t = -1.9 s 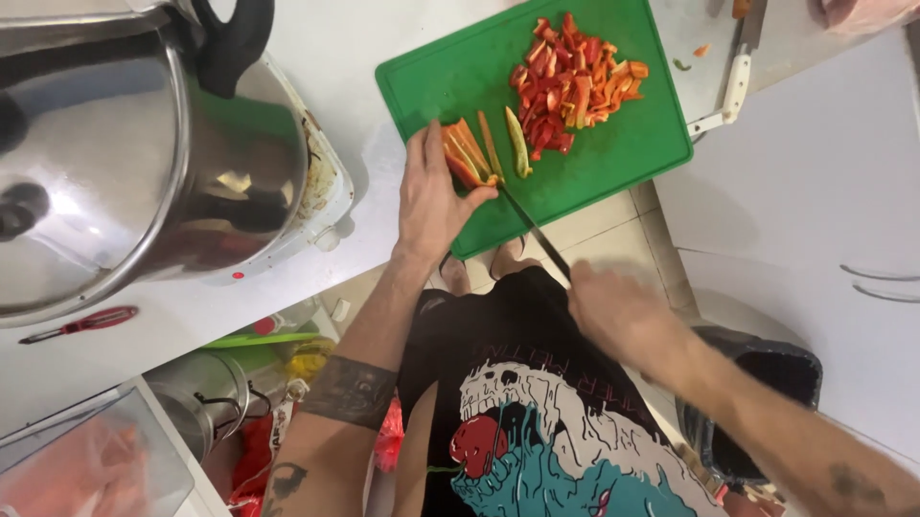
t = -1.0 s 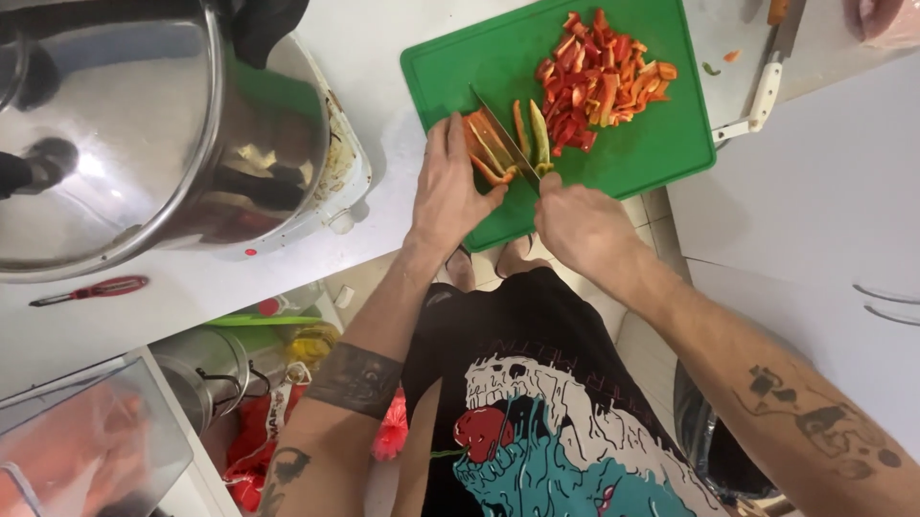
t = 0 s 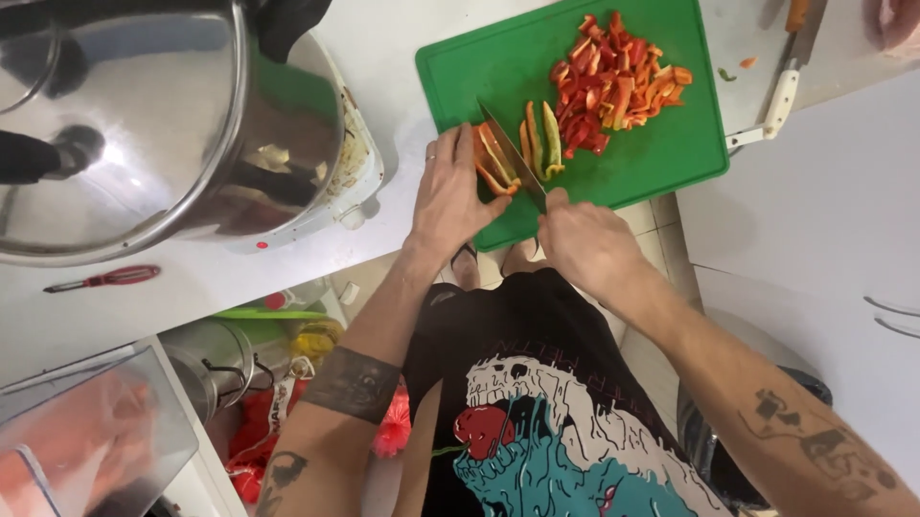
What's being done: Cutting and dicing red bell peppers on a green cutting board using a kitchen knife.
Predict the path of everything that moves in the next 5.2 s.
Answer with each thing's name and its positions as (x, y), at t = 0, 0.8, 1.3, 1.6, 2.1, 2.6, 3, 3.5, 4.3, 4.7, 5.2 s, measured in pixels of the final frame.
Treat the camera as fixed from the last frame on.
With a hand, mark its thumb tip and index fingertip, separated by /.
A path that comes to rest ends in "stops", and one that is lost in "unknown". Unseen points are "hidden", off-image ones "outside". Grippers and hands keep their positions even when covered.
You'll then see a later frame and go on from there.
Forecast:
black-handled kitchen knife: (528, 175) (571, 250) (534, 196) (547, 186) (564, 224) (538, 188) (544, 199) (593, 276) (558, 240) (583, 277) (521, 201)
orange-red bell pepper section: (494, 159) (494, 159) (494, 159) (494, 159) (476, 161) (506, 167) (505, 166) (505, 166) (505, 166) (493, 175) (494, 174)
left hand: (507, 203)/(469, 124) (502, 206)/(471, 131) (484, 207)/(482, 164) (482, 193)/(477, 174) (472, 182)/(458, 167) (500, 188)/(488, 174) (504, 180)/(486, 173) (502, 185)/(488, 176) (504, 180)/(486, 171) (495, 188)/(482, 180) (492, 184)/(484, 178)
right hand: (537, 226)/(557, 226) (583, 308)/(603, 316) (542, 240)/(567, 242) (555, 236)/(579, 232) (572, 262)/(596, 272) (545, 237)/(571, 236) (560, 247)/(581, 246) (612, 332)/(635, 345) (573, 283)/(592, 282) (610, 329)/(629, 334) (539, 249)/(555, 248)

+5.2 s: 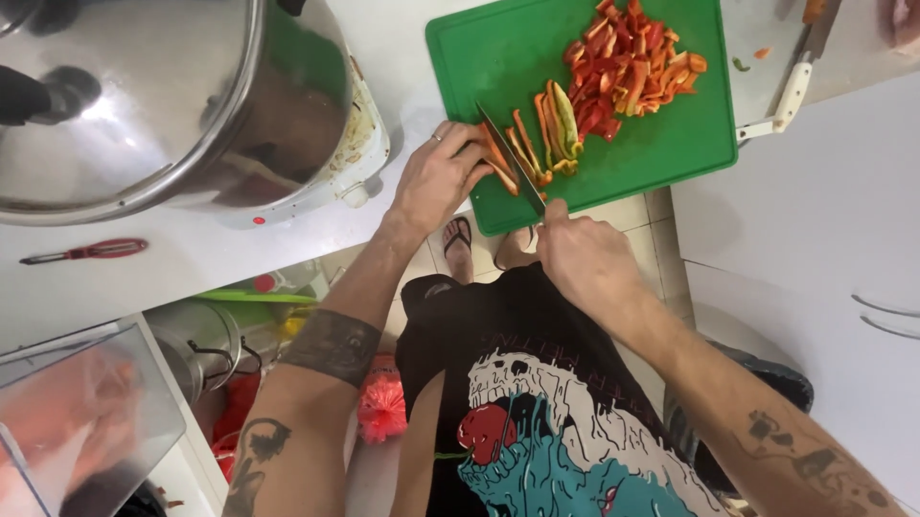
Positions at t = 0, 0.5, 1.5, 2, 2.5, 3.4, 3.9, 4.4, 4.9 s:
black-handled kitchen knife: (526, 185) (553, 238) (660, 222) (731, 143) (634, 142) (587, 136) (566, 137) (584, 159) (595, 165)
orange-red bell pepper section: (499, 158) (499, 158) (531, 145) (548, 122) (547, 140) stops
left hand: (496, 167)/(488, 161) (497, 164)/(486, 157) (503, 173)/(499, 117) (576, 141)/(503, 104) (544, 184)/(522, 98) (572, 162)/(514, 137) (551, 157)/(514, 137) (550, 158)/(516, 139) (543, 158)/(513, 139)
right hand: (543, 235)/(559, 234) (571, 281)/(585, 278) (676, 270)/(701, 283) (758, 181)/(771, 190) (669, 191)/(676, 183) (631, 173)/(638, 163) (614, 169)/(606, 154) (631, 195)/(630, 181) (636, 202)/(635, 182)

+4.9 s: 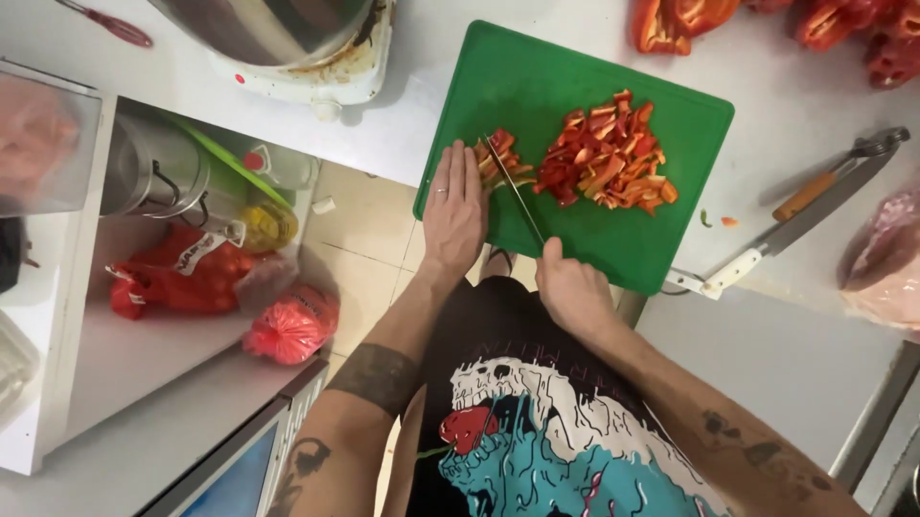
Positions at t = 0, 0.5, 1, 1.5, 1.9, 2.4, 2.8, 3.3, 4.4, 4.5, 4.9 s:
black-handled kitchen knife: (529, 218) (529, 181) (510, 189) (506, 193) (536, 161) (691, 200) (691, 245) (729, 290) outside outside outside
green cutting board: (575, 158) (575, 158) (575, 158) (575, 158) (575, 158) (575, 158) (575, 158) (556, 196) hidden hidden outside
orange-red bell pepper section: (497, 162) (497, 162) (497, 162) (497, 162) (486, 168) (554, 140) (539, 166) (527, 192) hidden hidden outside
pile of diced red pepper: (607, 155) (607, 155) (607, 155) (607, 155) (607, 155) (607, 155) (607, 155) (584, 182) hidden hidden outside
left hand: (489, 183)/(471, 150) (510, 198)/(485, 139) (491, 203)/(476, 165) (486, 200)/(474, 166) (488, 194)/(480, 152) (562, 169)/(561, 114) (420, 176)/(384, 162) (442, 208)/(447, 206) unknown
right hand: (540, 269)/(554, 254) (536, 239)/(553, 232) (525, 243)/(537, 233) (520, 249)/(532, 233) (537, 212)/(550, 210) (673, 243)/(683, 256) (669, 279)/(671, 283) (685, 324)/(690, 344) outside outside outside

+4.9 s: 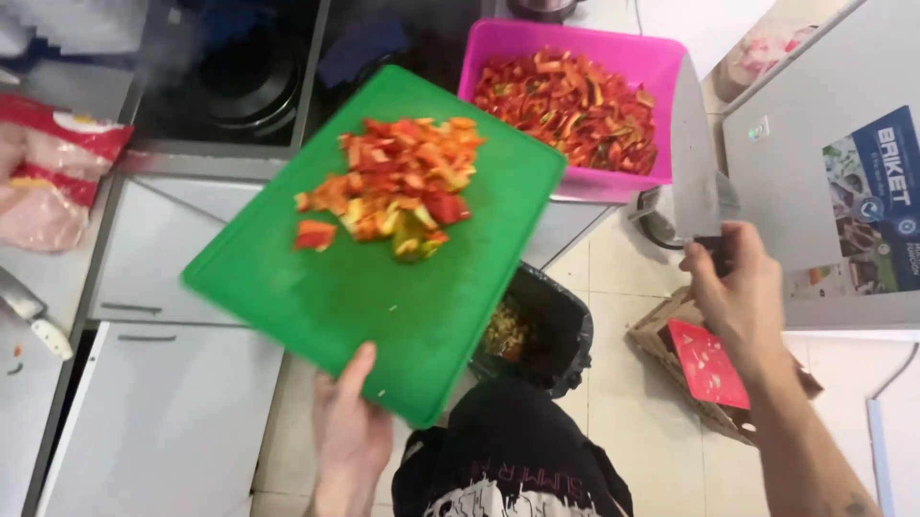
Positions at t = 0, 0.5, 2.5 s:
black-handled kitchen knife: (697, 194) (581, 167) (194, 178)
green cutting board: (381, 244) (525, 170) outside
orange-red bell pepper section: (381, 221) (532, 127) hidden
pile of diced red pepper: (398, 177) (546, 111) hidden
left hand: (369, 356)/(351, 330) (541, 213)/(506, 224) outside
right hand: (691, 246)/(703, 239) (630, 184)/(632, 171) (226, 207)/(259, 198)

